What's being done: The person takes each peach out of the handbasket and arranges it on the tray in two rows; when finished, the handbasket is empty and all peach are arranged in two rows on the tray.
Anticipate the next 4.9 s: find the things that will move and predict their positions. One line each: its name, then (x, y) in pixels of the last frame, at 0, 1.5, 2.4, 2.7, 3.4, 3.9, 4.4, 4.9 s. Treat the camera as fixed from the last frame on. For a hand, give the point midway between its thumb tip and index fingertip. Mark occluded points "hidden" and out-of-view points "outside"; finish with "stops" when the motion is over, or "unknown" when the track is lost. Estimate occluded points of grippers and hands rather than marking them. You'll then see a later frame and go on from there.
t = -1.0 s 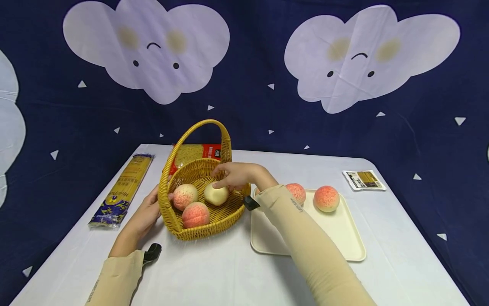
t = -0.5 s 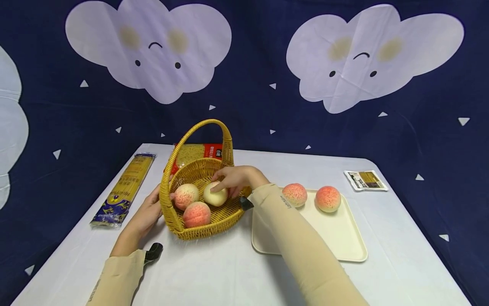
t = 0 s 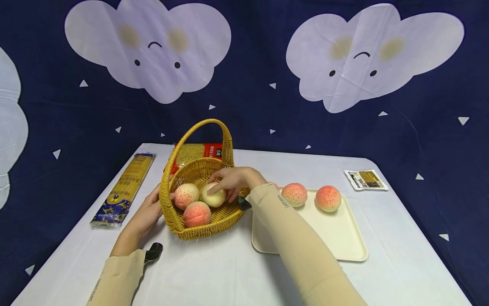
pink and cream peach: (214, 195) (236, 177) (266, 196) (272, 206) (272, 220) (270, 222) (269, 222) (270, 226)
right hand: (208, 189) (231, 176) (262, 195) (268, 206) (267, 220) (266, 223) (266, 224) (268, 228)

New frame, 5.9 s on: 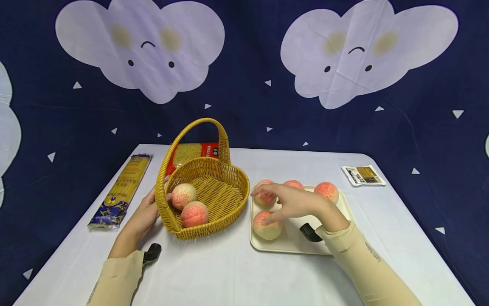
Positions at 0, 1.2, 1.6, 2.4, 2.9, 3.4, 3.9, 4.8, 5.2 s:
pink and cream peach: (194, 214) (194, 214) (194, 214) (193, 216) (197, 213) (204, 201) (216, 189) (257, 186) (277, 190)
right hand: (258, 210) (196, 202) (183, 207) (187, 217) (191, 214) (199, 202) (212, 190) (256, 184) (277, 188)

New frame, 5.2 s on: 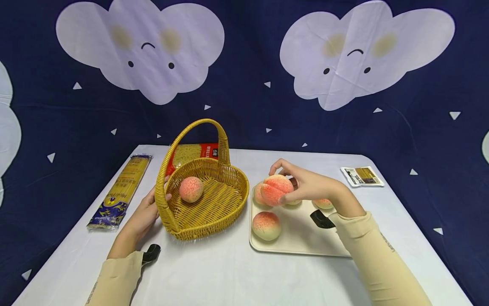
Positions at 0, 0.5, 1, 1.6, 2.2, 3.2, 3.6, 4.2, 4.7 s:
pink and cream peach: (277, 190) (291, 196) (301, 203) (299, 214) (296, 221) stops
right hand: (276, 189) (287, 195) (300, 204) (299, 214) (299, 220) (301, 221) (299, 220) stops

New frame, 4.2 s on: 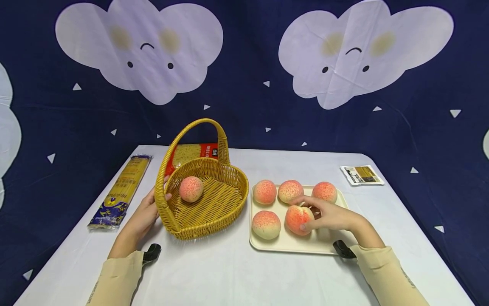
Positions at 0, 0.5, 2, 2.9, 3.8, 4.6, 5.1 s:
pink and cream peach: (300, 220) (297, 219) (296, 218) (297, 221) (297, 222) (289, 218) (289, 218)
right hand: (297, 218) (296, 219) (300, 214) (303, 219) (304, 211) (251, 175) (207, 175)

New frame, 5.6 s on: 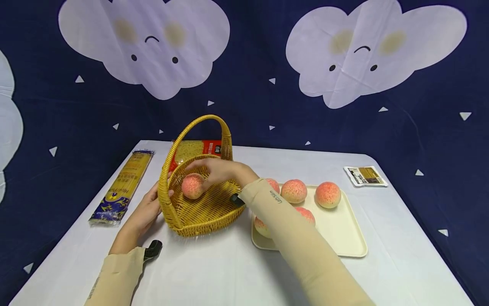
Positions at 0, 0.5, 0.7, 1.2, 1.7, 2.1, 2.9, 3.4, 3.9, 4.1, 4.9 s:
pink and cream peach: (193, 186) (193, 187) (192, 190) (198, 192) (205, 195) (211, 182) (247, 161) (274, 166) (294, 174) (301, 180) (332, 204)
right hand: (194, 180) (191, 185) (193, 187) (199, 192) (199, 190) (208, 176) (245, 154) (273, 159) (295, 170) (303, 176) (333, 200)

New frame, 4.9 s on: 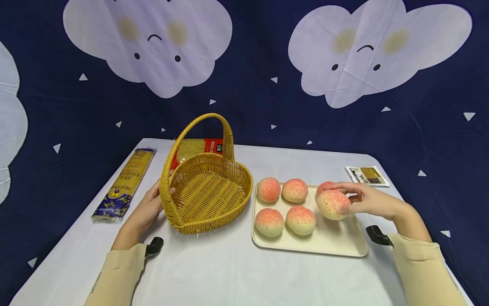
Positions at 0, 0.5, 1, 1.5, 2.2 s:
pink and cream peach: (333, 204) (338, 213) (339, 219) stops
left hand: (174, 180) (174, 180) (173, 180) (173, 180) (159, 169)
right hand: (333, 200) (339, 212) (336, 218) (335, 216) (339, 215)

